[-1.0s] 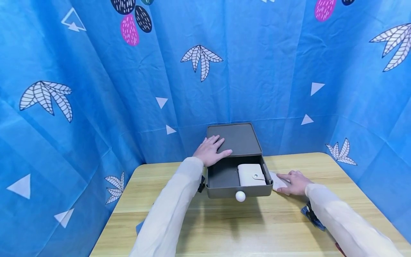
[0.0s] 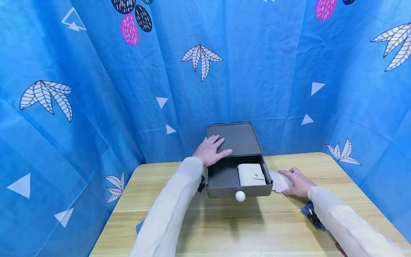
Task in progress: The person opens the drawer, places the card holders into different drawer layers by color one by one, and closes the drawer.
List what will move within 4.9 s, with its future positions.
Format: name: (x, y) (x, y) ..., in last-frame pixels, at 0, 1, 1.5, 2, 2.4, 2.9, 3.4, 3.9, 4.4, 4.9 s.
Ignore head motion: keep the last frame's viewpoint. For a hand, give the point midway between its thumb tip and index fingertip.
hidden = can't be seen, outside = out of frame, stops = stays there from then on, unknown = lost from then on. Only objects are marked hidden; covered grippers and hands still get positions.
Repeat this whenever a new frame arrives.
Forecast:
white card holder with strap tab: (280, 181) (280, 180) (279, 179) (279, 179) (280, 176) (281, 174) (283, 175) (286, 177) (294, 165) (287, 156)
right hand: (278, 182) (278, 180) (279, 177) (281, 178) (282, 177) (285, 175) (289, 174) (294, 177) (305, 166) (298, 155)

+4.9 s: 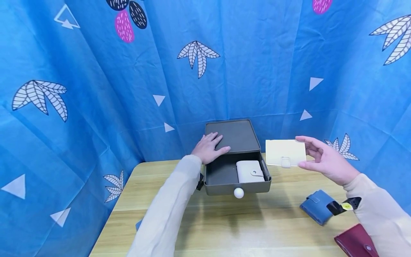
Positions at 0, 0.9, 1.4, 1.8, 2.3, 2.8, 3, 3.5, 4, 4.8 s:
white card holder with strap tab: (285, 153) (257, 155) (243, 163) (235, 165) (229, 169) (224, 172) (222, 172) (221, 174) stops
right hand: (297, 152) (267, 151) (250, 157) (241, 160) (234, 165) (229, 168) (228, 169) (226, 172) (228, 173) (229, 176)

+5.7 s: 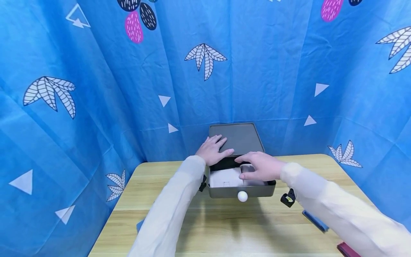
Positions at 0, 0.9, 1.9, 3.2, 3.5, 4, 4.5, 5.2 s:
right hand: (235, 169) (252, 174) (253, 213) (238, 208) (238, 205) (238, 203) (236, 202) (236, 197)

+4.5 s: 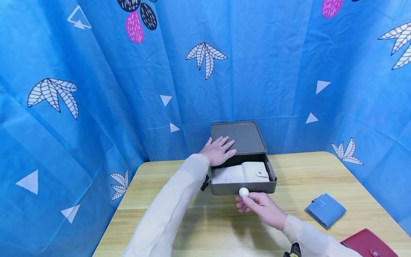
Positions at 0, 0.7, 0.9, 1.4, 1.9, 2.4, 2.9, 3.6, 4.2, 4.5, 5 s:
dark gray drawer with white knob: (243, 176) (243, 176) (242, 175) (242, 173) (241, 171) (241, 168) (240, 166) (239, 163) (239, 161) stops
right hand: (238, 200) (237, 196) (237, 194) (237, 190) (236, 186) (237, 182) (235, 178) (234, 173) (234, 170) stops

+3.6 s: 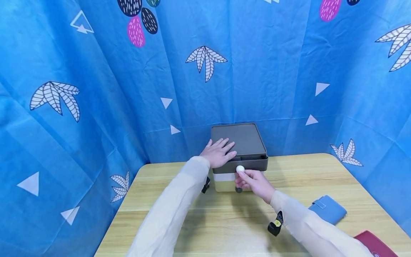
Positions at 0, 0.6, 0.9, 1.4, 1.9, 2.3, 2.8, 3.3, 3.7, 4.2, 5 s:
white drawer with yellow knob: (231, 177) (231, 177) (231, 177) (231, 177) (231, 177) (231, 177) (231, 177) (231, 177) (231, 177) (239, 172) (238, 170)
right hand: (235, 175) (234, 172) (234, 170) (234, 170) (233, 169) (233, 170) (238, 177) (241, 182) (240, 182) (237, 182) (234, 180)

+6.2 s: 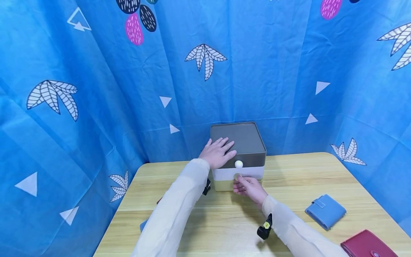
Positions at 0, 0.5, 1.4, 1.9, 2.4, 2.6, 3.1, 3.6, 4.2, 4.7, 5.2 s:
white drawer with yellow knob: (238, 173) (238, 175) (239, 177) (239, 179) (239, 181) (240, 183) (241, 186) (243, 190) stops
right hand: (233, 180) (234, 181) (234, 185) (234, 190) (235, 196) (235, 199) (236, 207) (238, 214) unknown

